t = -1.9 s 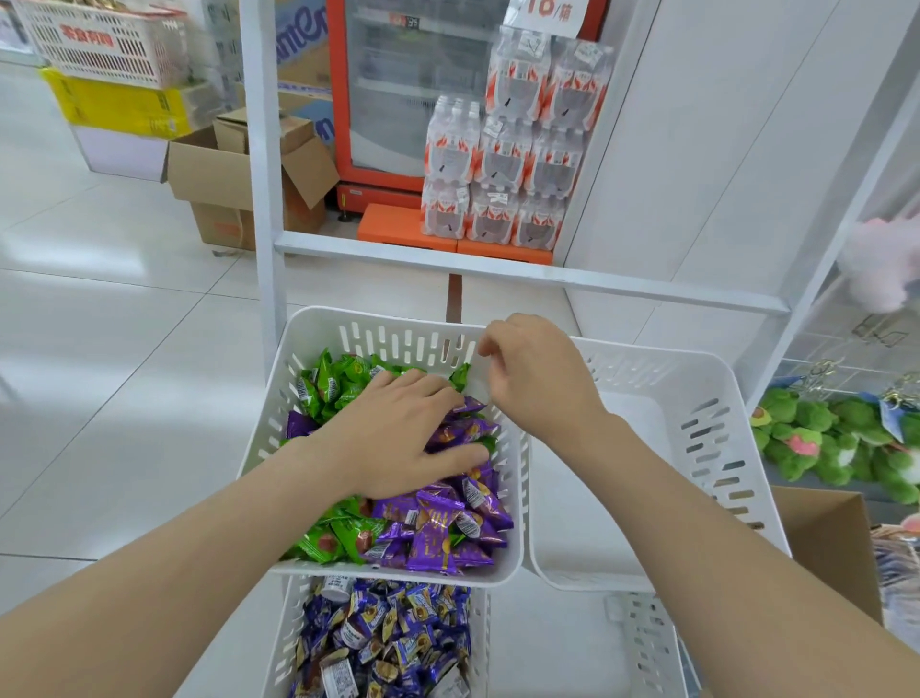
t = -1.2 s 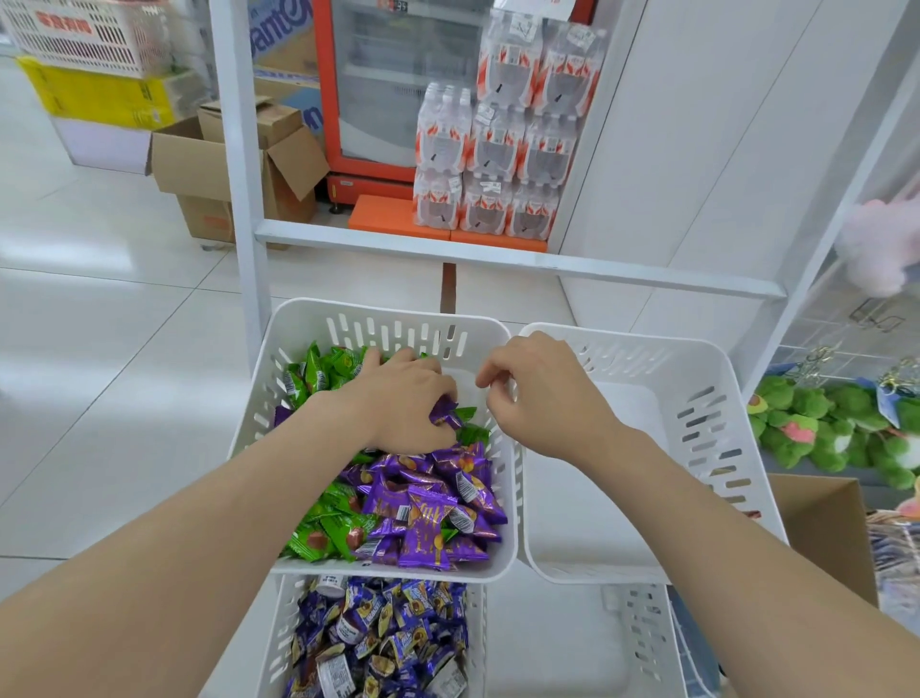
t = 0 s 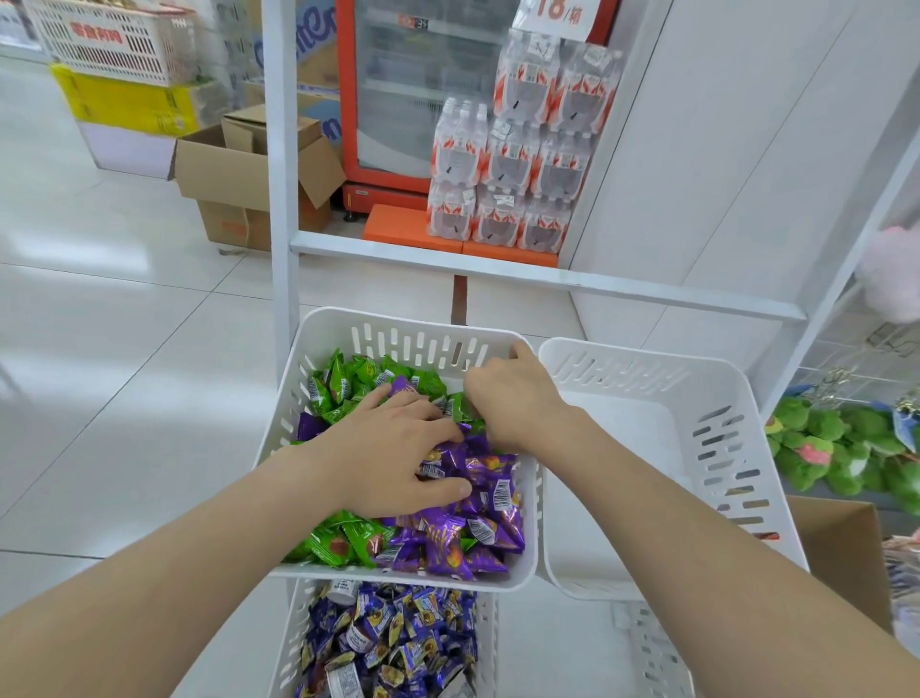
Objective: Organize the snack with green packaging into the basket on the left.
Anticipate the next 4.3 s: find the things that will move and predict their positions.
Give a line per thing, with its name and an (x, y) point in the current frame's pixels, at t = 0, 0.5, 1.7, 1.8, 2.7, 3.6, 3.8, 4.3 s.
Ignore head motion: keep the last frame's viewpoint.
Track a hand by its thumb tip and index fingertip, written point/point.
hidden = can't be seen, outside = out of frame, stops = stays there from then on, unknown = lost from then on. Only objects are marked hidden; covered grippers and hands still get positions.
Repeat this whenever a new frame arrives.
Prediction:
purple snack packet: hidden hidden hidden hidden (384, 447) (372, 406) (398, 446) (398, 446)
left hand: (471, 482)/(461, 438) (481, 398)/(433, 431) (480, 367)/(475, 360) (461, 364)/(470, 351) (396, 479)/(364, 446) (361, 413)/(336, 425) (359, 447)/(377, 464) (378, 436)/(361, 407)
right hand: (501, 413)/(492, 417) (516, 384)/(514, 384) (546, 386)/(538, 384) (546, 385)/(532, 382) (429, 418)/(406, 375) (457, 430)/(425, 406) (407, 406)/(437, 433) (404, 405)/(404, 418)

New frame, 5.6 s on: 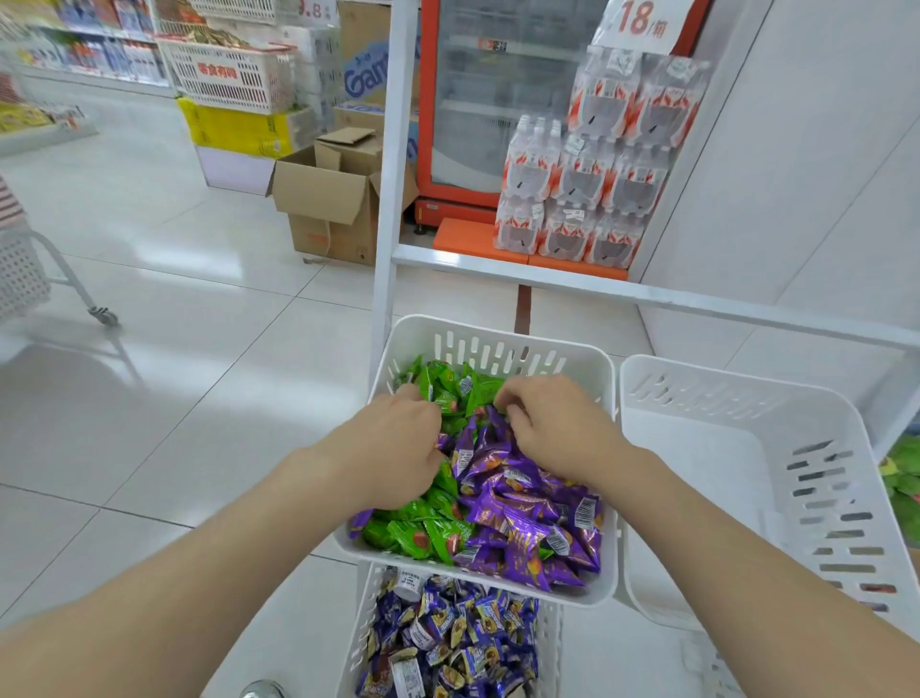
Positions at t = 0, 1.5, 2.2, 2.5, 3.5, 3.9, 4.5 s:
green snack packet: hidden (520, 365) (524, 395) hidden hidden hidden hidden
green snack packet: hidden (452, 473) (471, 387) (481, 385) hidden hidden hidden
green snack packet: hidden hidden hidden hidden (415, 474) (432, 396) (467, 385)
left hand: (435, 443)/(424, 439) (428, 460)/(474, 447) (468, 399)/(480, 373) (437, 389)/(460, 355) (397, 479)/(391, 465) (427, 409)/(419, 378) (417, 450)/(438, 438)
right hand: (515, 407)/(497, 412) (531, 375)/(533, 367) (557, 388)/(537, 377) (531, 408)/(519, 410) (417, 390)/(418, 383) (437, 435)/(429, 390) (514, 394)/(502, 395)

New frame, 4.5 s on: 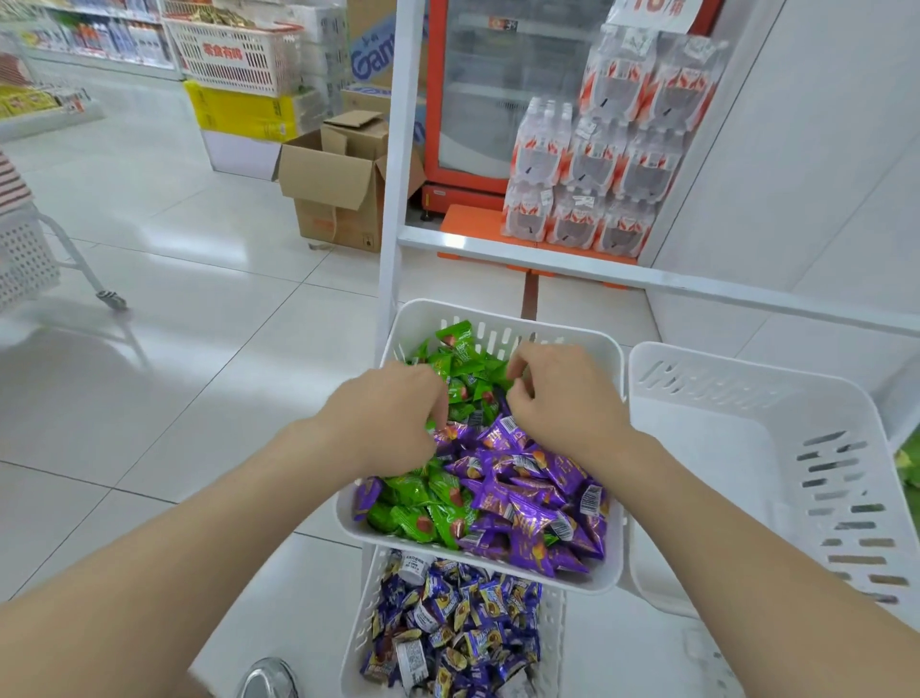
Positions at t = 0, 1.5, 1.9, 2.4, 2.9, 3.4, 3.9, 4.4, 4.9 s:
green snack packet: hidden hidden hidden hidden hidden hidden hidden (428, 483) (531, 358)
left hand: (423, 434)/(445, 423) (454, 442)/(447, 413) (452, 466)/(445, 431) (430, 446)/(449, 448) (458, 425)/(457, 422) (444, 441)/(442, 429) (442, 469)/(447, 425) (404, 506)/(404, 459) (464, 476)/(477, 438)
right hand: (522, 380)/(509, 381) (492, 433)/(475, 400) (498, 442)/(520, 461) (509, 407)/(488, 410) (517, 406)/(527, 409) (452, 441)/(467, 460) (468, 433)/(496, 465) (433, 483)/(459, 490) (531, 367)/(528, 353)

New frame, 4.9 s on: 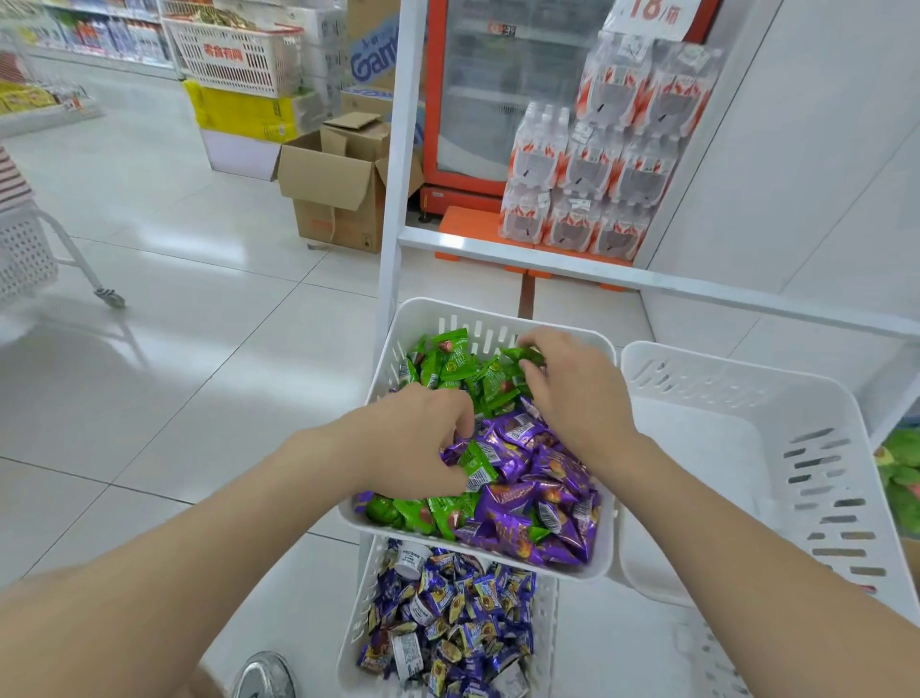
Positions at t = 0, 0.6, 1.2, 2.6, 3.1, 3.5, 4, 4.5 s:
green snack packet: (476, 466) (493, 348) hidden hidden hidden hidden hidden hidden
green snack packet: hidden hidden (464, 502) (482, 355) hidden hidden hidden hidden
green snack packet: hidden hidden hidden (541, 533) (541, 533) (527, 537) (566, 394) hidden
left hand: (460, 469)/(473, 433) (494, 364)/(507, 348) (458, 511)/(431, 480) (477, 360)/(497, 351) (455, 373)/(494, 358) (523, 524)/(512, 474) (518, 503)/(509, 460) (426, 400)/(430, 409)
right hand: (526, 365)/(523, 351) (562, 395)/(539, 392) (488, 500)/(487, 456) (553, 371)/(560, 350) (546, 455)/(534, 445) (534, 544)/(541, 519) (576, 381)/(588, 393) (504, 378)/(509, 379)

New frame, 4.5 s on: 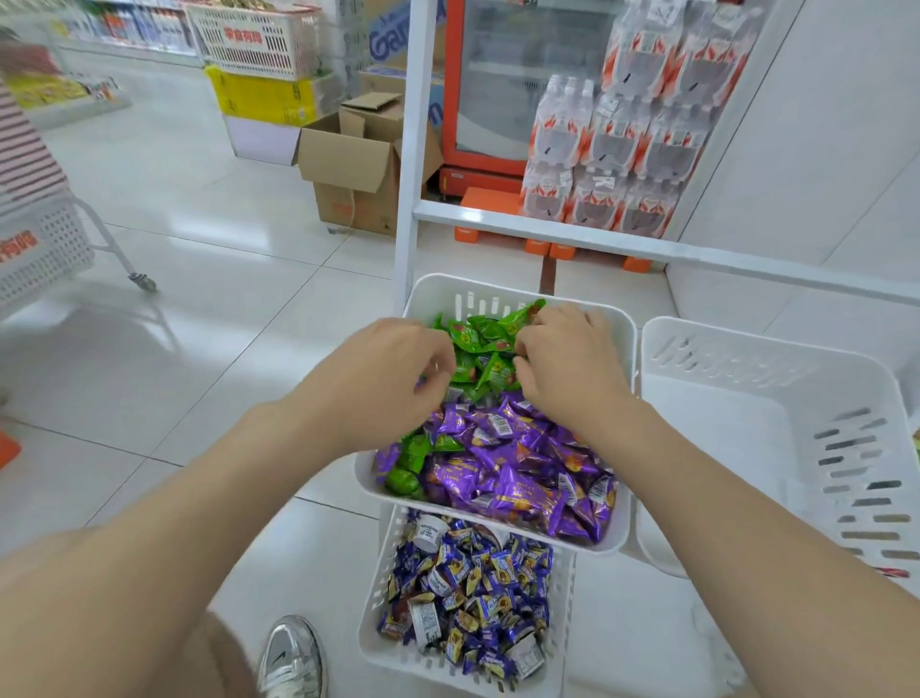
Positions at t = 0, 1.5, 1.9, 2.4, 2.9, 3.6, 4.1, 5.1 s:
green snack packet: hidden (489, 380) (523, 335) (473, 336) hidden hidden hidden hidden
green snack packet: (407, 479) (449, 436) (471, 325) hidden hidden hidden hidden hidden
green snack packet: hidden hidden (446, 436) (446, 436) (446, 436) (438, 414) (508, 347) hidden
left hand: (441, 373)/(445, 382) (411, 462)/(421, 464) (444, 310)/(460, 313) (432, 355)/(439, 361) (418, 426)/(415, 412) (430, 331)/(452, 314) (440, 401)/(480, 348) (408, 445)/(445, 456)
right hand: (521, 354)/(525, 355) (497, 391)/(480, 375) (522, 346)/(531, 327) (495, 346)/(475, 323) (469, 397)/(470, 379) (464, 435)/(476, 430) (530, 353)/(529, 343) (497, 403)/(473, 400)

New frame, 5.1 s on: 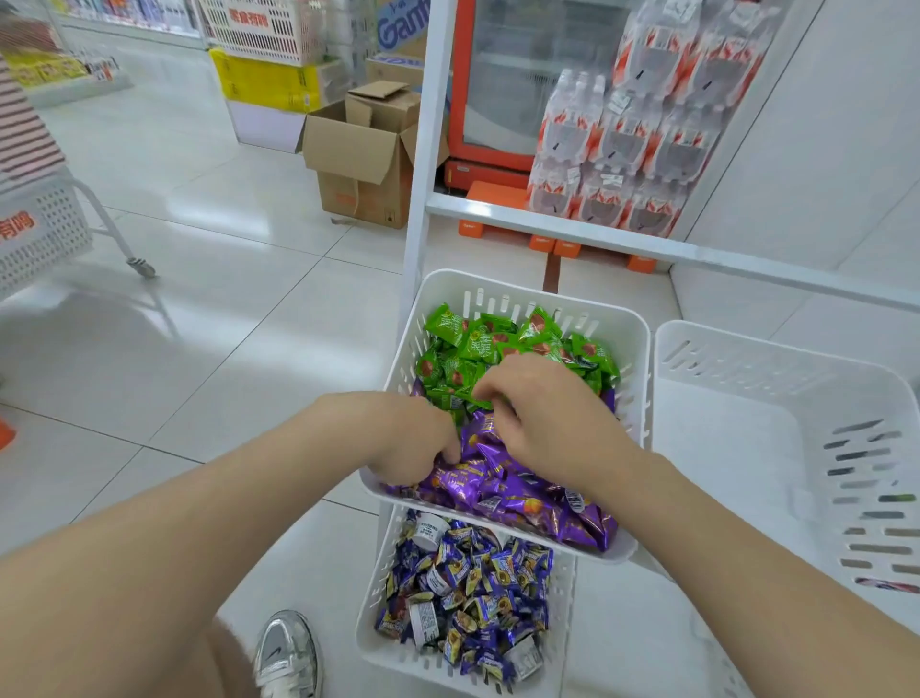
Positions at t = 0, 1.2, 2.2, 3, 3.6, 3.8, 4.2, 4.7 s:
left hand: (413, 445)/(450, 456) (386, 404)/(402, 379) (399, 380)/(423, 366) (473, 457)/(438, 436) (508, 471)/(528, 449) (449, 453)/(477, 443) (453, 489)/(455, 460) (521, 510)/(521, 496)
right hand: (506, 404)/(481, 400) (472, 416)/(465, 417) (482, 358)/(462, 336) (519, 483)/(536, 455) (557, 463)/(554, 437) (576, 446)/(549, 421) (519, 503)/(497, 461) (558, 436)/(563, 434)

